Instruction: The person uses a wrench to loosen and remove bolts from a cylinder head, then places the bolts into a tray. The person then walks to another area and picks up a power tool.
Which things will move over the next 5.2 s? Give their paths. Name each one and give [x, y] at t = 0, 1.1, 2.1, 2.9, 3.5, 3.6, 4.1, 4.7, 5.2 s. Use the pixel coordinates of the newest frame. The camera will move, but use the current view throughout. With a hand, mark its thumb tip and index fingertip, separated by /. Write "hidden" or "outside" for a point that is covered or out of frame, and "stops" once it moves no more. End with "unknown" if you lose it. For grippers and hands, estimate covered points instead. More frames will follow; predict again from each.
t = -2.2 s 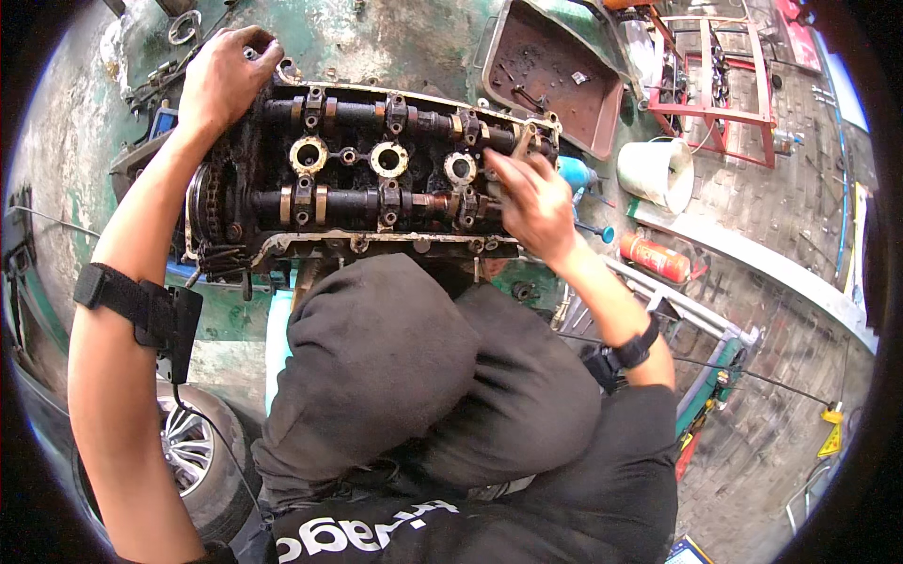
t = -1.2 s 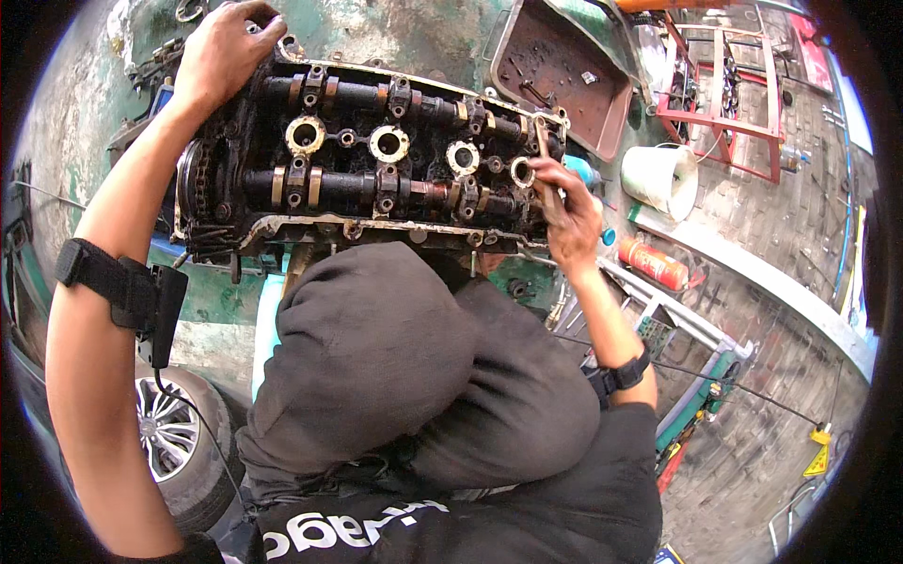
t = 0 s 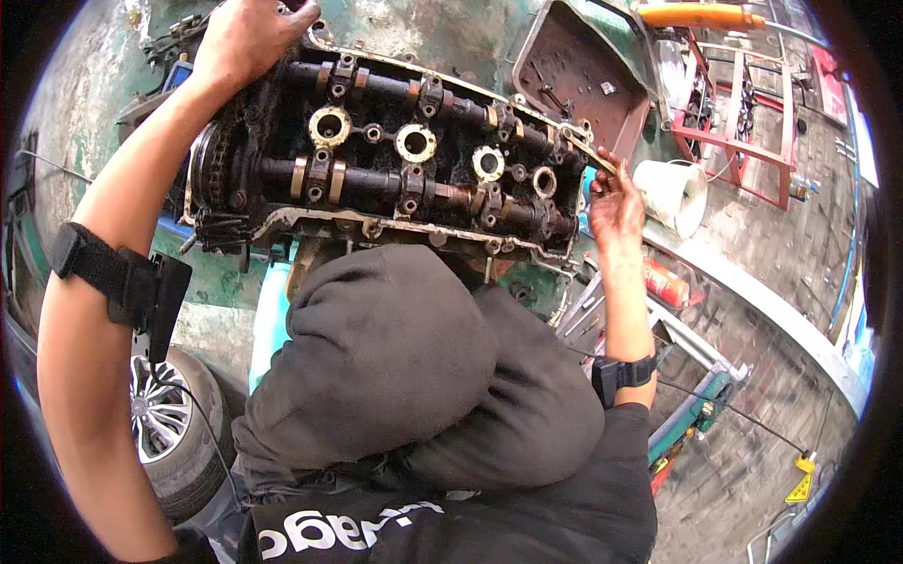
brass-colored combination wrench: [588, 152] [591, 135] [509, 135] [569, 127] [573, 116] [570, 118] [570, 116] [614, 253] [618, 311]
left hand: [312, 5]/outside [311, 6]/[299, 6] [308, 4]/outside [306, 0]/[294, 0] [312, 2]/[299, 5] [315, 2]/[300, 3] outside outside [462, 76]/[474, 50]
right hand: [621, 162]/[611, 158] [617, 120]/[605, 116] [534, 145]/[525, 126] [560, 128]/[573, 134] [563, 125]/[576, 123] [563, 126]/[573, 120] [566, 127]/[578, 121] [604, 259]/[606, 255] [602, 324]/[606, 313]

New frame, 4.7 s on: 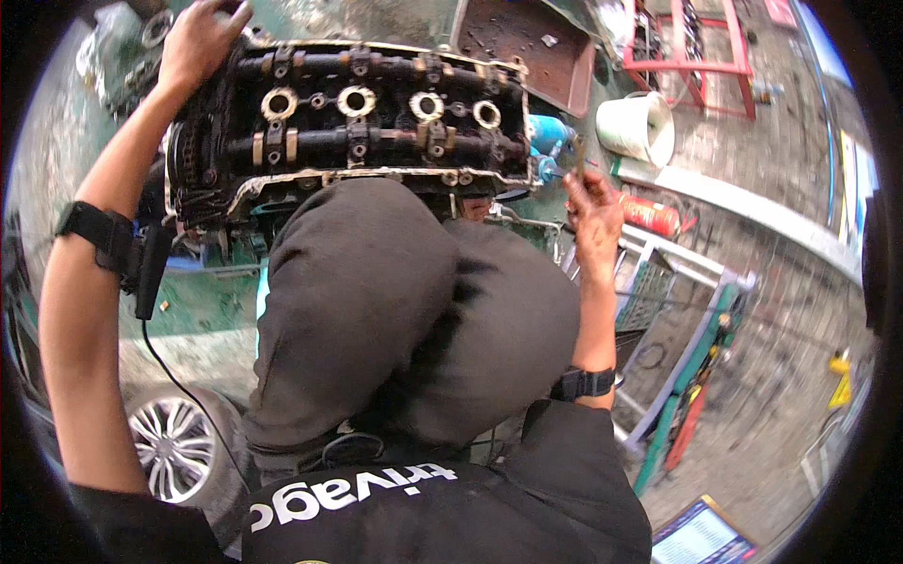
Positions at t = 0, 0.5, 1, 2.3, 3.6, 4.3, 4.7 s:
brass-colored combination wrench: [576, 169] [597, 225] [517, 124] [494, 121] [539, 159] [524, 146] [505, 131]
left hand: [247, 8]/[236, 0] [380, 34]/[387, 13] [462, 141]/[461, 114] [458, 135]/[466, 115] [510, 161]/[502, 149] [499, 140]/[483, 135] [489, 133]/[477, 130]
right hand: [567, 176]/[569, 174] [584, 239]/[585, 231] [512, 138]/[520, 126] [492, 140]/[501, 136] [575, 170]/[567, 170] [562, 153]/[561, 153] [534, 127]/[542, 117]

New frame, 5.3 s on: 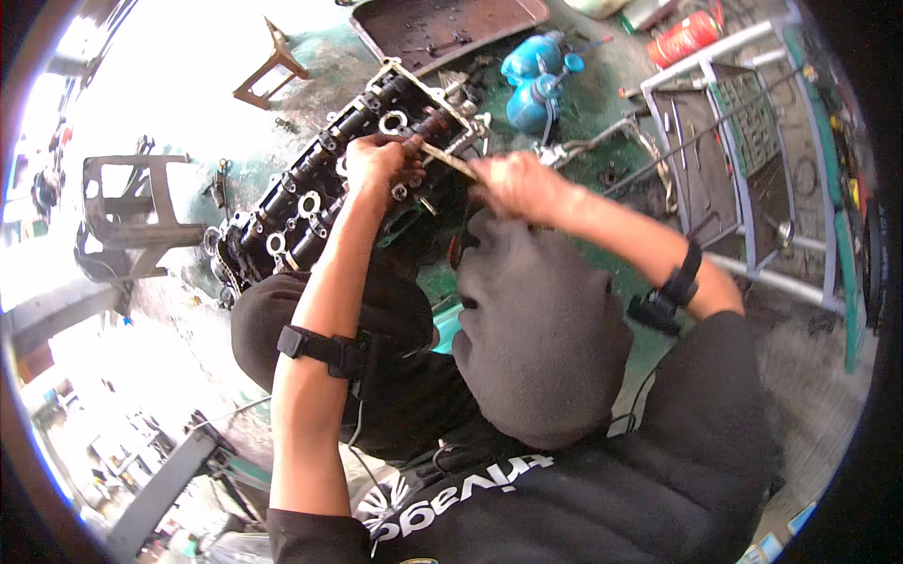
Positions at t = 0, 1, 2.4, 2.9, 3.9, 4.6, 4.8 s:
brass-colored combination wrench: [450, 161] [473, 162] [377, 112] [461, 118] [397, 116] [469, 185] [423, 196]
left hand: [421, 134]/[412, 144] [431, 134]/[419, 141] [372, 108]/[373, 120] [360, 141]/[349, 140] [368, 147]/[353, 142] stops
right hand: [480, 181]/[482, 168] [483, 211]/[490, 201] [410, 142]/[418, 135] [455, 126]/[462, 117] [443, 101]/[381, 104] [520, 149]/[474, 128] [513, 140]/[474, 119]

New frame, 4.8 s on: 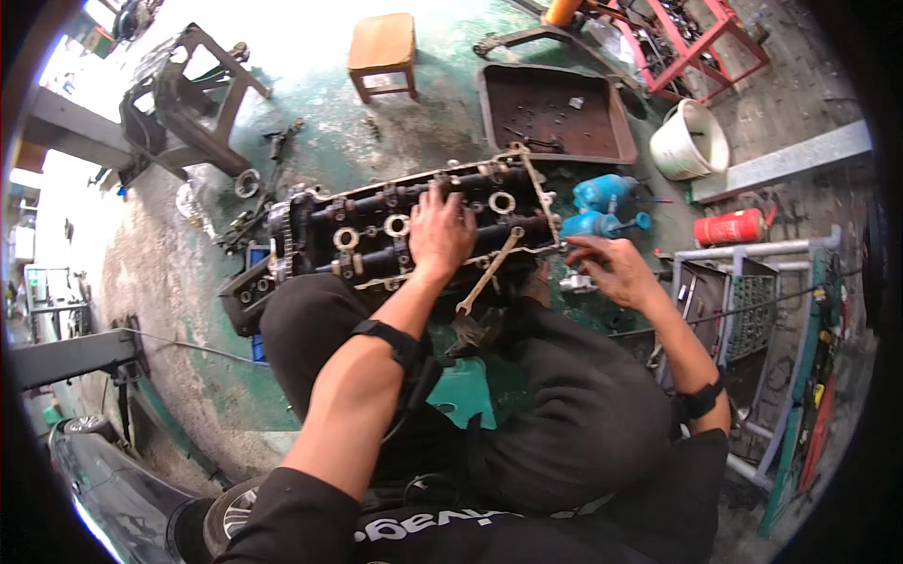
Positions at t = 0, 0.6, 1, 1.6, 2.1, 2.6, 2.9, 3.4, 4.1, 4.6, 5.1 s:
brass-colored combination wrench: [490, 271] [466, 225] [525, 190] [492, 265] [544, 266] [544, 266] [544, 266] [468, 213] hidden hidden hidden
left hand: [465, 210]/[455, 194] [419, 145]/[404, 137] [417, 130]/[429, 135] [338, 25]/[369, 25] [279, 56]/[323, 43] [271, 125]/[314, 107] [276, 139]/[318, 121] [285, 136]/[326, 117] [342, 73]/[372, 72] [521, 223]/[527, 200] [499, 244]/[504, 222]
right hand: [588, 268]/[570, 238] [514, 234]/[485, 222] [535, 202]/[514, 193] [542, 264]/[501, 261] [579, 203]/[566, 201] [535, 246]/[520, 230] [568, 212]/[559, 203] [529, 279]/[500, 240] [575, 192]/[579, 195] [639, 262]/[630, 263] [518, 302]/[519, 305]

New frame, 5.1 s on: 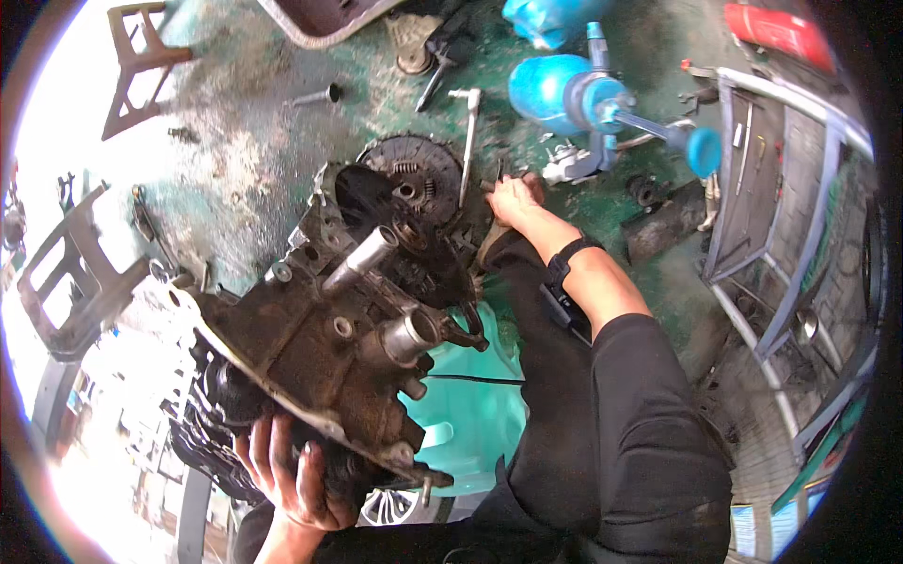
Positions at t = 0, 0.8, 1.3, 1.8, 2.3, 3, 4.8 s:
brass-colored combination wrench: hidden hidden [563, 262] [451, 234] [317, 429] [270, 498] hidden
left hand: [325, 481]/[307, 435] [381, 435]/[358, 392] outside [587, 527]/[582, 529] [551, 507]/[542, 506] [447, 519]/[437, 511] [233, 480]/[236, 475]
right hand: [496, 205]/[500, 203] [534, 221]/[529, 198] [605, 306]/[590, 252] [495, 251]/[475, 220] [512, 320]/[519, 323] [273, 518]/[272, 507] [123, 392]/[126, 390]

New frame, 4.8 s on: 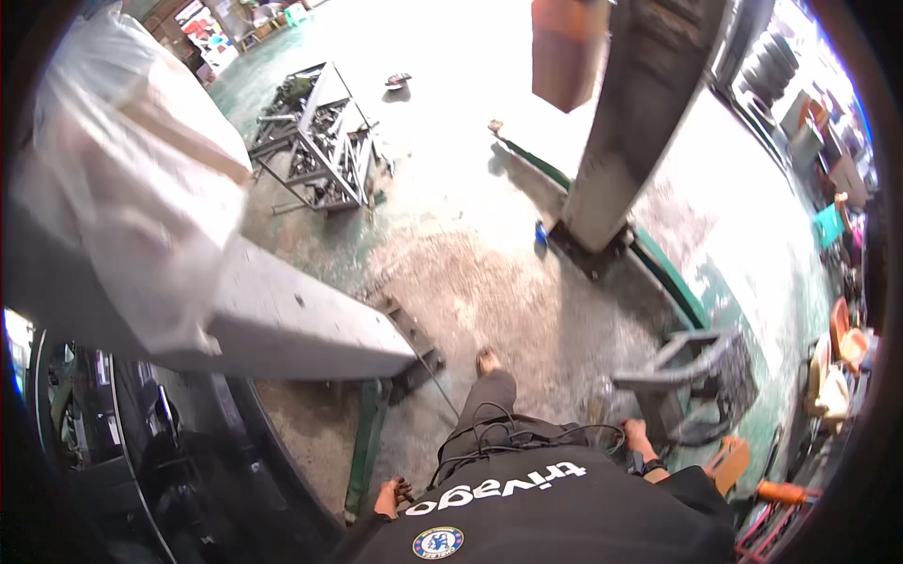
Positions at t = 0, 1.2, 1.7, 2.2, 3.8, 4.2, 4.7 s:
left hand: [401, 476]/[403, 476] [338, 150]/[346, 157] [339, 62]/[337, 68] [321, 100]/[324, 100] [197, 145]/[199, 147] [187, 148]/[189, 150] [166, 181]/[167, 182]
right hand: [622, 423]/[619, 424] [478, 85]/[477, 91] [467, 58]/[465, 60] [354, 35]/[355, 38] [232, 96]/[235, 98] [193, 127]/[195, 128] [156, 163]/[158, 163]

